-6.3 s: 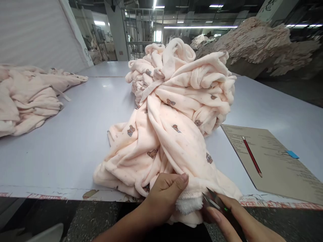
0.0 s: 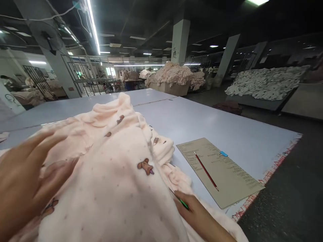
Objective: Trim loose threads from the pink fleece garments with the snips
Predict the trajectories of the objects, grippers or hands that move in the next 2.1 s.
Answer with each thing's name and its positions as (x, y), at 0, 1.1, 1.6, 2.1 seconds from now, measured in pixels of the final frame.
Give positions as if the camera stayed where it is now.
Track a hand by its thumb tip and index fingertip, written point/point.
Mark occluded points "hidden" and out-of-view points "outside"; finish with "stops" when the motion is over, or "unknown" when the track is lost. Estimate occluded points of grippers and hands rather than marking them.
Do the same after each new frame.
green-handled thread snips: (182, 202) outside hidden hidden
tied bundle of pink fleece garments: (108, 168) (109, 177) (115, 171) (119, 168)
right hand: (172, 203)/(168, 196) outside/(119, 235) unknown

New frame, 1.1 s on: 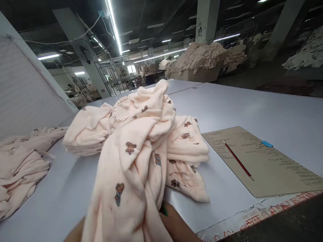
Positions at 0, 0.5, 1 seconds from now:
tied bundle of pink fleece garments: (139, 151) (143, 150) (145, 148)

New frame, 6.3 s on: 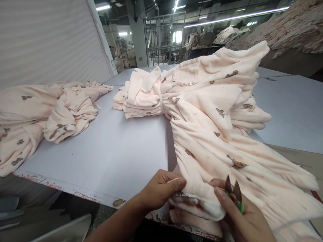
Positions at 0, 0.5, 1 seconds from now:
green-handled thread snips: (235, 196) (240, 194) (245, 193)
left hand: (188, 184)/(191, 198) (191, 180)/(191, 202) (139, 155)/(143, 150)

